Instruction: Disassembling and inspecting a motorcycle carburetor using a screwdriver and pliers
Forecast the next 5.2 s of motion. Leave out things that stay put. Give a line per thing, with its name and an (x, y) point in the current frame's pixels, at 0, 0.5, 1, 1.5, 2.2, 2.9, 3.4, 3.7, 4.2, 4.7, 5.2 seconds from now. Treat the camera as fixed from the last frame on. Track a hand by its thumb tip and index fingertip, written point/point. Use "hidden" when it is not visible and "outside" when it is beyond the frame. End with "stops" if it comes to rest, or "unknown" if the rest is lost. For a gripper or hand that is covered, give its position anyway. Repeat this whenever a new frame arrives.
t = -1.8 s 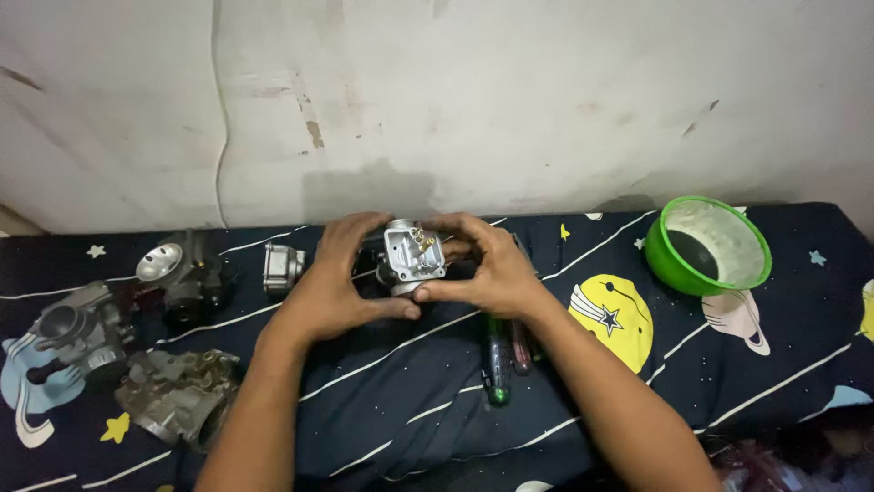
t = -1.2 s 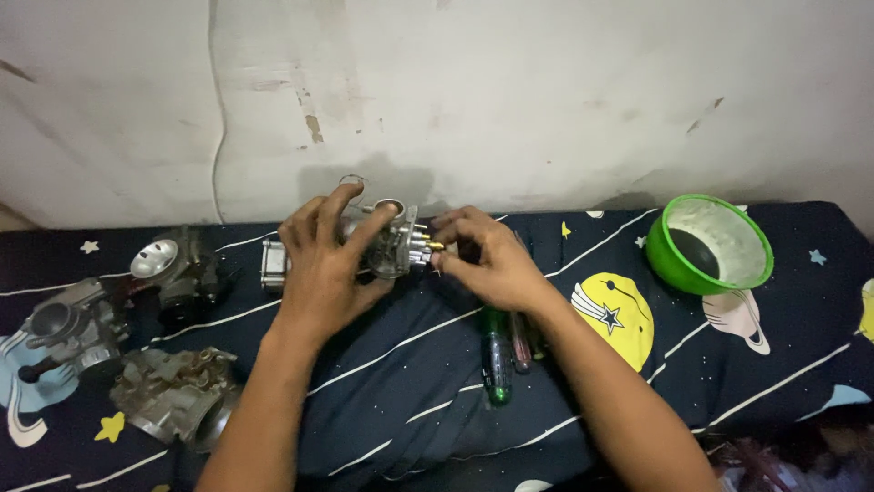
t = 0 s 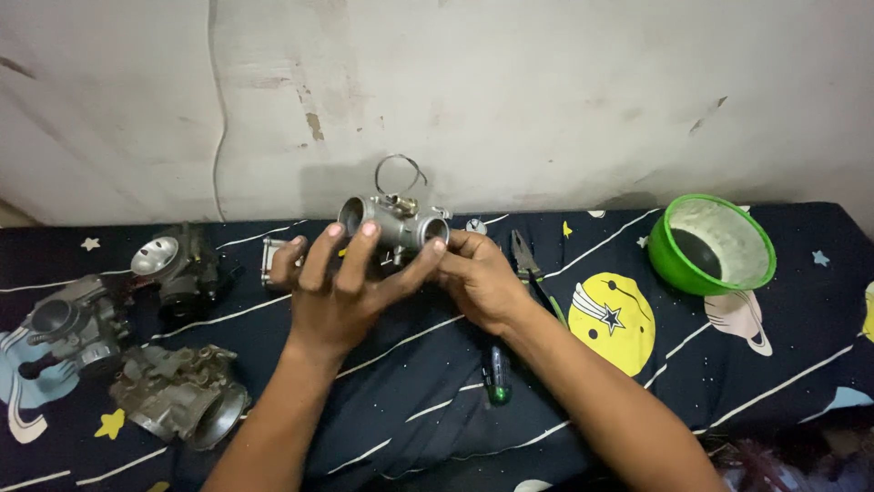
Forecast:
silver carburetor body with brass jets: (395, 228) (376, 211) (322, 199) (292, 193) (280, 195) (352, 210) (405, 233) (407, 264) (421, 292) stops
left hand: (387, 243)/(436, 249) (361, 233)/(385, 214) (321, 215)/(328, 187) (273, 217)/(293, 176) (265, 222)/(278, 172) (352, 248)/(349, 189) (414, 266)/(399, 200) (415, 307)/(396, 228) (435, 341)/(423, 259) stops
right hand: (422, 256)/(418, 245) (425, 251)/(425, 243) (418, 251)/(420, 244) (379, 252)/(381, 247) (367, 255)/(365, 245) (405, 262)/(409, 232) (453, 240)/(449, 230) (459, 254)/(453, 253) (505, 279)/(496, 262) (500, 270)/(508, 246) (494, 261)/(505, 243)

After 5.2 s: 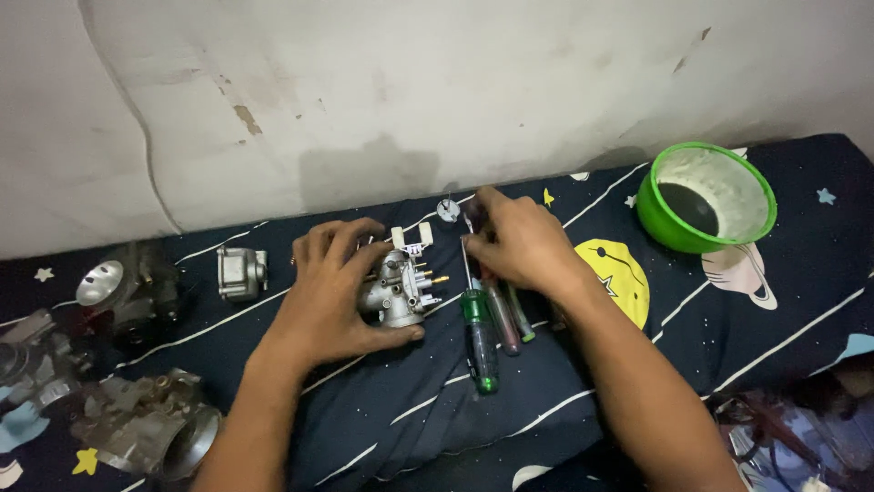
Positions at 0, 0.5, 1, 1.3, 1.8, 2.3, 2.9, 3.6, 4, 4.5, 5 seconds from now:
red-handled screwdriver: (500, 306) (487, 289) (482, 274) (485, 278) (479, 265) (489, 255) (499, 240) (518, 255) stops
right hand: (469, 241)/(480, 220) (457, 233)/(452, 206) (459, 207)/(449, 219) (468, 205)/(440, 217) (477, 287)/(433, 251) (480, 281)/(471, 254) (493, 257)/(482, 248) (519, 260)/(514, 253) (520, 253)/(516, 256) (521, 247)/(519, 258) (522, 246)/(521, 263)

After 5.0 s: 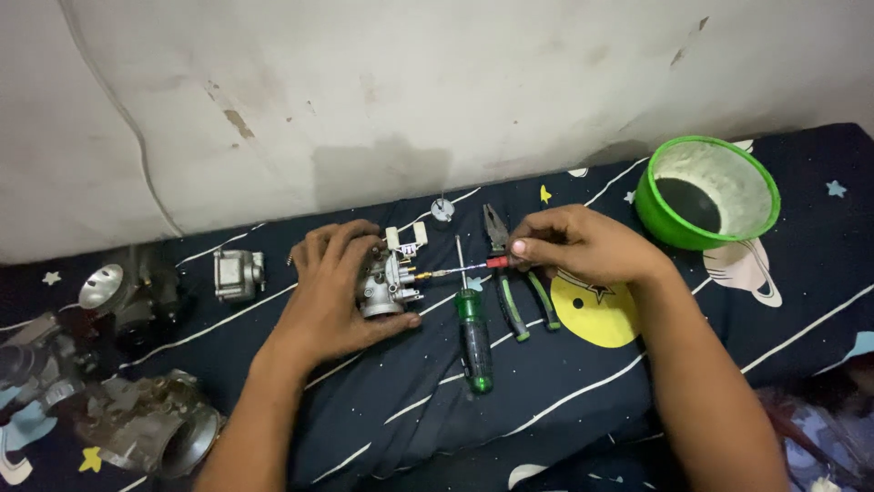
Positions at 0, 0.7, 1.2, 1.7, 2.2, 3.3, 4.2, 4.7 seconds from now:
right hand: (515, 247)/(515, 264) (514, 248)/(517, 267) (508, 260)/(511, 268) (499, 253)/(516, 258) (494, 265)/(519, 259) (484, 268)/(514, 259) stops

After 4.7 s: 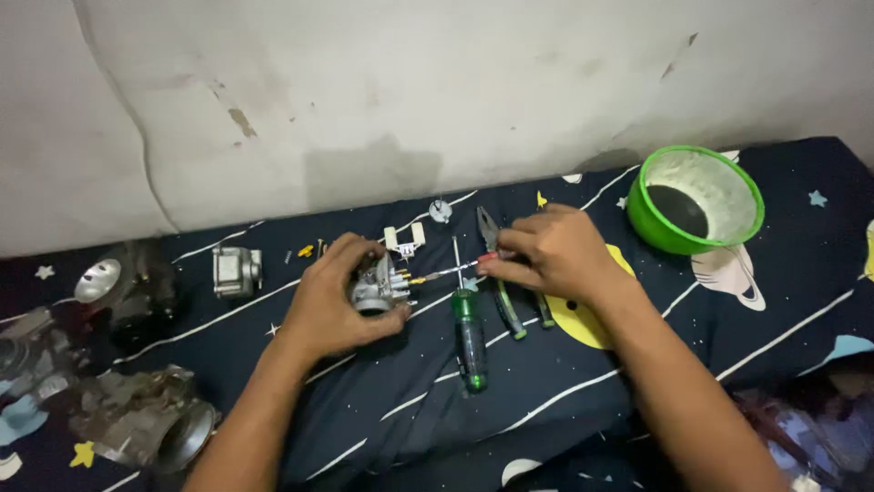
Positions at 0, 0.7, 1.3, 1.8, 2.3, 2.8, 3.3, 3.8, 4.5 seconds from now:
right hand: (478, 268)/(510, 256) (500, 256)/(500, 243) (505, 242)/(509, 257) (501, 268)/(505, 248) (512, 227)/(510, 249) (510, 261)/(510, 238) (509, 230)/(502, 241) (502, 242)/(500, 239) (506, 266)/(507, 237)

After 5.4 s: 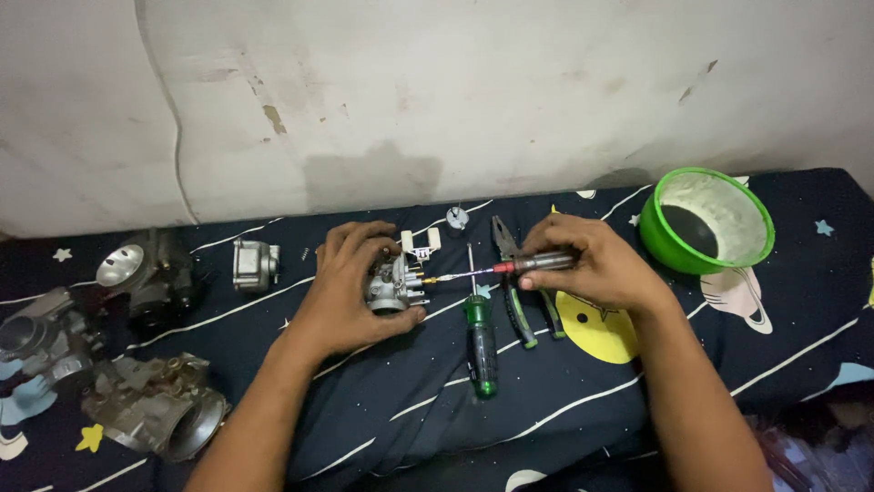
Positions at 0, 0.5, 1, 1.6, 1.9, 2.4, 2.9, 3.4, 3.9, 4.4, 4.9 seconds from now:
red-handled screwdriver: (523, 264) (521, 266) (531, 259) (551, 253) (533, 257) (532, 294) (505, 330) (499, 332) (496, 345) stops
right hand: (518, 284)/(523, 259) (518, 281)/(520, 262) (527, 279)/(527, 258) (550, 268)/(541, 251) (529, 275)/(526, 256) (513, 277)/(504, 268) (480, 300)/(488, 290) (483, 298)/(492, 293) (446, 289)/(449, 277) (434, 277)/(439, 282) (433, 286)/(437, 285)

